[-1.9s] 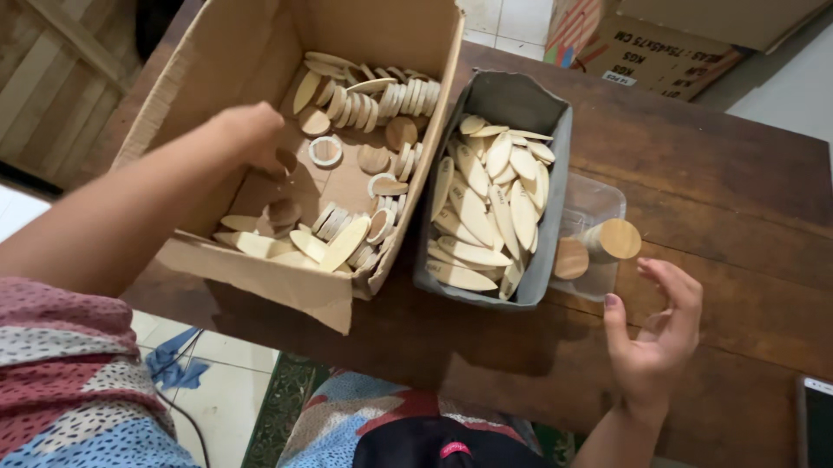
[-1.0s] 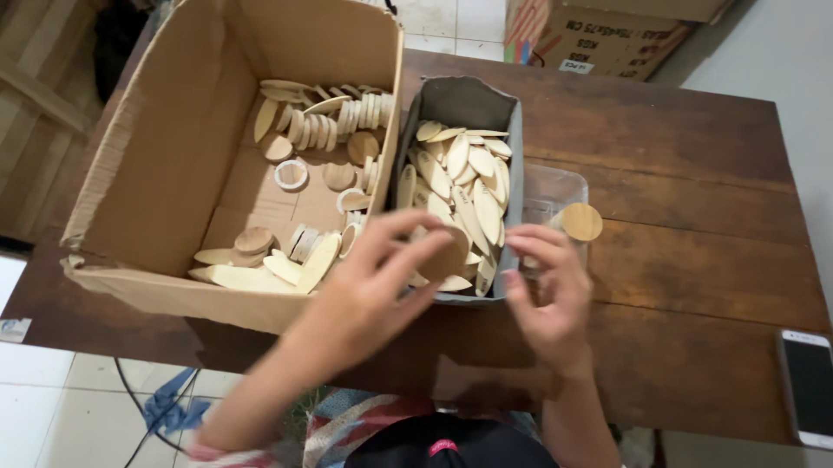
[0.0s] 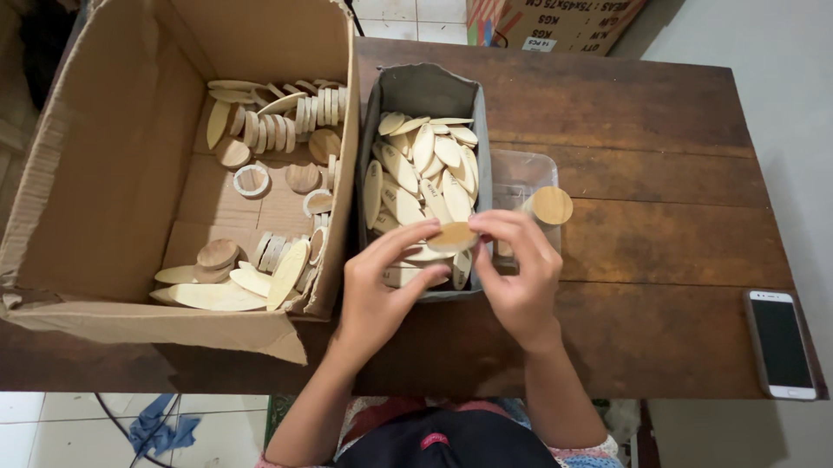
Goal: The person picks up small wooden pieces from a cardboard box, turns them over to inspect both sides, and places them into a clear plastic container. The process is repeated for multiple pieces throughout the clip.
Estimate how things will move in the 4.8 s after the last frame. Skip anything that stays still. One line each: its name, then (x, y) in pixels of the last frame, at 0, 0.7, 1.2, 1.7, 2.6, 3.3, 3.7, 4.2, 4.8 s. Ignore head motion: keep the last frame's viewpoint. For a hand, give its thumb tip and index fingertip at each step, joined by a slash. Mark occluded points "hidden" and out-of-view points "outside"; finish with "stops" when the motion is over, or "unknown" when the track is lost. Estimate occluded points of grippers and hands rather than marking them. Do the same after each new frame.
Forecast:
wooden disc with thin pale rim: (453, 238) (447, 229) (446, 241) (449, 249) (449, 230) (479, 228) (516, 187) hidden hidden
left hand: (451, 268)/(439, 229) (430, 251)/(423, 223) (427, 249)/(422, 228) (433, 238)/(423, 241) (431, 234)/(417, 223) (440, 263)/(426, 243) (422, 305)/(420, 295) (411, 310)/(406, 300) (419, 312)/(417, 303)
right hand: (476, 233)/(469, 222) (475, 230)/(476, 209) (472, 233)/(474, 224) (470, 239)/(476, 234) (480, 222)/(471, 217) (460, 263)/(469, 201) (507, 190)/(531, 195) (504, 213)/(515, 214) (516, 186)/(513, 189)

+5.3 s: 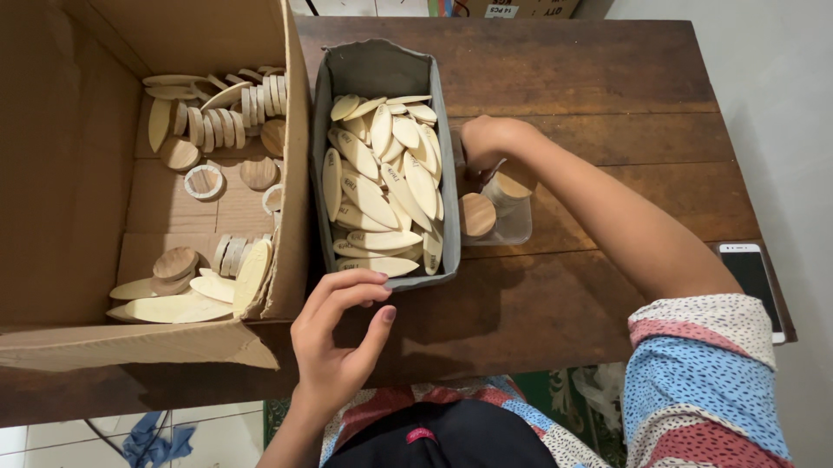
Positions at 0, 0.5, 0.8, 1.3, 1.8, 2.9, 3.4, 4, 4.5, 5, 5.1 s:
wooden disc with wide white rim: (203, 181) (203, 181) (203, 181) (203, 181) (200, 160) (391, 239) (396, 238) (405, 220) stops
left hand: (387, 302)/(387, 297) (377, 310)/(382, 307) (356, 331)/(358, 325) (183, 167)/(212, 164) (206, 189)/(212, 176) (403, 266)/(372, 213) (405, 255)/(397, 216) (412, 247)/(381, 212) (396, 233)/(390, 218) (401, 242)/(383, 205) (406, 249)/(385, 205)
right hand: (477, 174)/(490, 174) (474, 176)/(479, 188) (473, 171)/(478, 183) (468, 184)/(449, 176) (417, 355)/(397, 333) (403, 258)/(404, 214) (409, 251)/(400, 212) (416, 248)/(427, 197) (431, 219)/(429, 208) (437, 217)/(436, 190) (433, 220)/(431, 190)

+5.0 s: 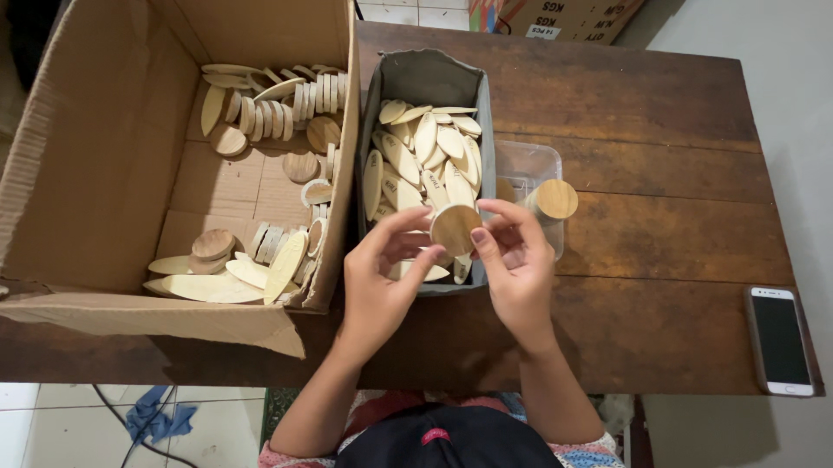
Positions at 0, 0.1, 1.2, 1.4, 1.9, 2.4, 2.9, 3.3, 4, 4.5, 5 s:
wooden disc with wide white rim: (456, 229) (455, 229) (459, 228) (454, 230) (454, 229) (460, 239) (553, 145) (521, 182) (512, 188) (502, 194) (502, 194)
left hand: (441, 248)/(428, 211) (445, 256)/(430, 210) (438, 247)/(429, 213) (431, 234)/(429, 218) (435, 237)/(427, 227) (435, 237)/(442, 230) (414, 289)/(432, 300) (405, 292)/(425, 301) (401, 294)/(418, 305) (298, 236)/(319, 222) (271, 238)/(281, 230)
right hand: (478, 228)/(480, 201) (475, 230)/(475, 201) (464, 247)/(477, 216) (473, 238)/(471, 220) (478, 231)/(472, 233) (464, 253)/(468, 223) (554, 139)/(556, 131) (526, 180)/(521, 173) (515, 181)/(502, 181) (524, 157)/(525, 165) (553, 318)/(532, 276)

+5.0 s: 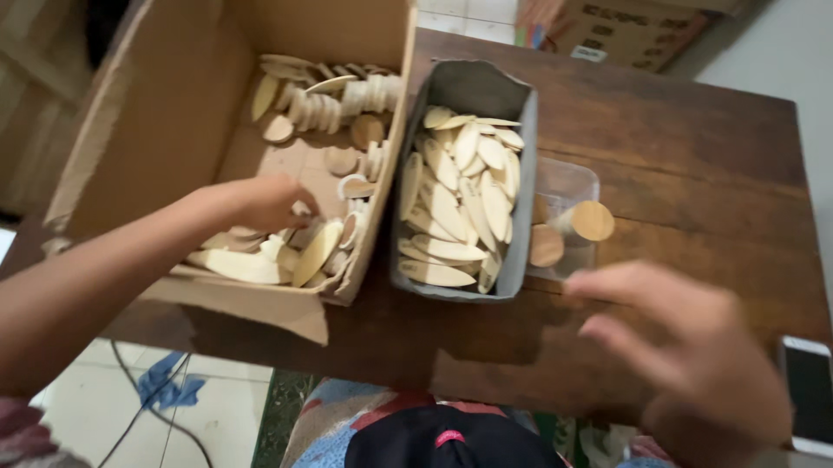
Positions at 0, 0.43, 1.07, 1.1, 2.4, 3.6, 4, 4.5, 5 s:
wooden disc with pale taped edge: hidden (288, 222) (475, 222) (477, 221) (481, 254) (494, 241) (488, 232) (494, 231) (502, 246)
left hand: (307, 224)/(316, 218) (284, 237)/(299, 211) (469, 257)/(458, 188) (476, 258)/(462, 189) (476, 276)/(470, 215) (467, 246)/(481, 222) (460, 242)/(463, 210) (466, 249)/(469, 211) (480, 259)/(480, 240)
right hand: (588, 336)/(572, 292) outside/(484, 441) (511, 274)/(525, 211) (505, 273)/(522, 208) (501, 264)/(507, 232) (508, 245)/(511, 230) (506, 254)/(517, 217) (511, 251)/(522, 215) (526, 245)/(525, 230)

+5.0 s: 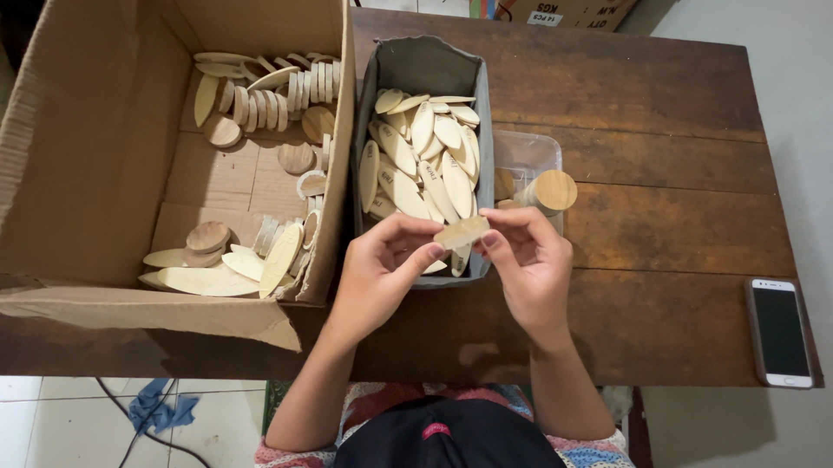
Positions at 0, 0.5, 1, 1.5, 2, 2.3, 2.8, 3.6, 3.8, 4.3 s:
wooden disc with pale taped edge: (461, 233) (557, 123) (510, 180) (502, 182) stops
plain brown wooden disc: (207, 235) (207, 235) (207, 235) (207, 235) (207, 235) (205, 240) (259, 155) (445, 205) (440, 206) (437, 212)
left hand: (443, 248)/(441, 228) (420, 285)/(422, 250) (417, 298)/(422, 272) (402, 315)/(408, 296) (230, 174)/(254, 174) (221, 244)/(211, 238) (290, 167)/(261, 156) (436, 228)/(422, 183) stops
right hand: (486, 228)/(485, 212) (565, 118)/(561, 112) (514, 170)/(513, 171) (511, 164)/(512, 177) (567, 175)/(559, 155) (557, 246)/(562, 224) (536, 264)/(539, 242) (465, 224)/(474, 182) (454, 229)/(468, 180) (444, 238)/(456, 201)

